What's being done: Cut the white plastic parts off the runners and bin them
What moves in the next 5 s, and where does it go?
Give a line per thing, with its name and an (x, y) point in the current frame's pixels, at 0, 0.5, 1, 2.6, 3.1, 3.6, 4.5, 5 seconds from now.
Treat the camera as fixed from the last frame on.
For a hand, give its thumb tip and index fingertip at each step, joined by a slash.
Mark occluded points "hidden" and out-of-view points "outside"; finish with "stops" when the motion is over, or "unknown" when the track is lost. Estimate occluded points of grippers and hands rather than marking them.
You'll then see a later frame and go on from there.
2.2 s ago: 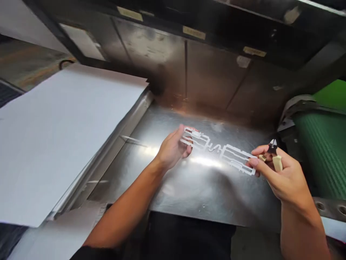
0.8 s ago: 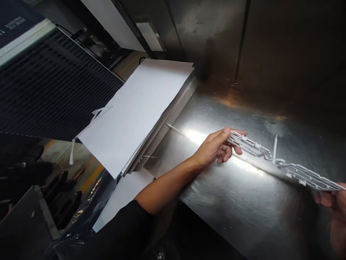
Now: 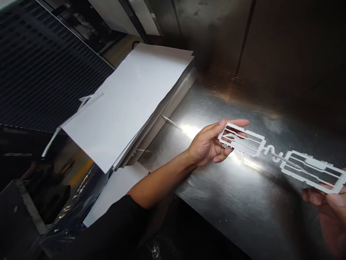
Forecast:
white plastic frame part: (242, 139) (234, 135) (234, 138) (233, 132) (227, 130) (236, 121) (279, 195) (326, 191)
white plastic frame part: (314, 172) (312, 178) (311, 178) (288, 171) (265, 179) (251, 175) (215, 185) (241, 145)
white wavy plastic runner: (274, 153) (265, 152) (266, 153) (259, 148) (243, 155) (242, 146) (238, 188) (273, 162)
left hand: (229, 117)/(247, 123) (224, 110)/(240, 121) (224, 106)/(241, 125) (204, 106)/(239, 119) (197, 107)/(235, 122) (240, 129)/(242, 119) (257, 171)/(260, 165) (237, 120)/(243, 139)

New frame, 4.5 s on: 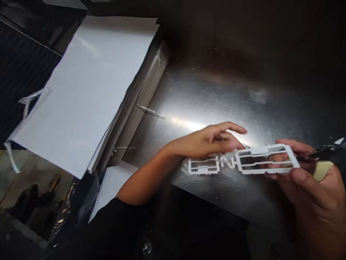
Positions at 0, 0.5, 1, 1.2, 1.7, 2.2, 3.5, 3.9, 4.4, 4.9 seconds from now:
white plastic frame part: (267, 160) (311, 145) (307, 145) (302, 141) (295, 134) (293, 136) (290, 132) (290, 135) (318, 145) (313, 108)
white plastic frame part: (204, 165) (225, 118) (223, 117) (221, 113) (223, 115) (221, 115) (222, 112) (220, 110) (225, 124) (230, 117)
white wavy plastic runner: (228, 162) (259, 129) (254, 128) (256, 124) (258, 123) (255, 125) (253, 122) (251, 123) (261, 132) (265, 114)
cream-handled flush cutters: hidden outside outside outside (342, 150) (325, 148) (329, 154) outside outside (294, 158)
left hand: (243, 141)/(247, 137) (217, 90)/(228, 113) (215, 89)/(225, 110) (209, 83)/(226, 108) (199, 82)/(232, 108) (192, 81)/(226, 111) (200, 79)/(232, 112) (201, 79)/(226, 111) (223, 115)/(232, 119) (233, 113)/(229, 107)

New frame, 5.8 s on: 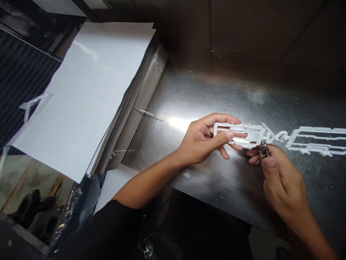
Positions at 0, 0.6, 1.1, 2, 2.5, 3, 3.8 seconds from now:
white plastic frame part: (319, 141) (317, 142) (314, 142) (257, 137) (230, 113) (243, 141) (239, 134)
white plastic frame part: (238, 135) (239, 136) (239, 136) (203, 167) (199, 155) (211, 174) (213, 171)
white wavy plastic runner: (276, 136) (277, 138) (275, 138) (250, 132) (238, 129) (278, 146) (275, 134)
cream-handled flush cutters: (264, 151) (264, 150) (264, 151) (227, 165) (259, 161) (306, 156) (264, 149)
left hand: (240, 132)/(239, 123) (241, 136)/(239, 125) (241, 136)/(239, 126) (249, 146)/(232, 154) (238, 118)/(231, 128) (256, 147)/(245, 153) (252, 143)/(245, 145)
right hand: (263, 155)/(251, 154) (262, 154)/(252, 160) (261, 154)/(254, 161) (221, 171)/(229, 169) unknown

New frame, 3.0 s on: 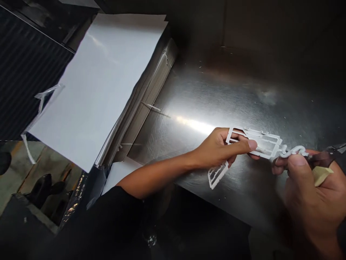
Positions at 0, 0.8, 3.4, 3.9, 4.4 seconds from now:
white plastic frame part: (254, 143) (251, 136) (218, 119) stops
white plastic frame part: (218, 175) (220, 171) (196, 162) (195, 162) (199, 162)
white wavy plastic runner: (292, 151) (290, 139) hidden hidden (259, 139)
cream-handled flush cutters: (323, 164) (275, 153) hidden hidden (259, 151)
left hand: (269, 150)/(255, 156) (265, 147)/(256, 148) (234, 123)/(245, 124) (239, 124)/(251, 122) (239, 123)/(255, 122)
right hand: (286, 152)/(285, 154) (275, 160)/(291, 130) unknown

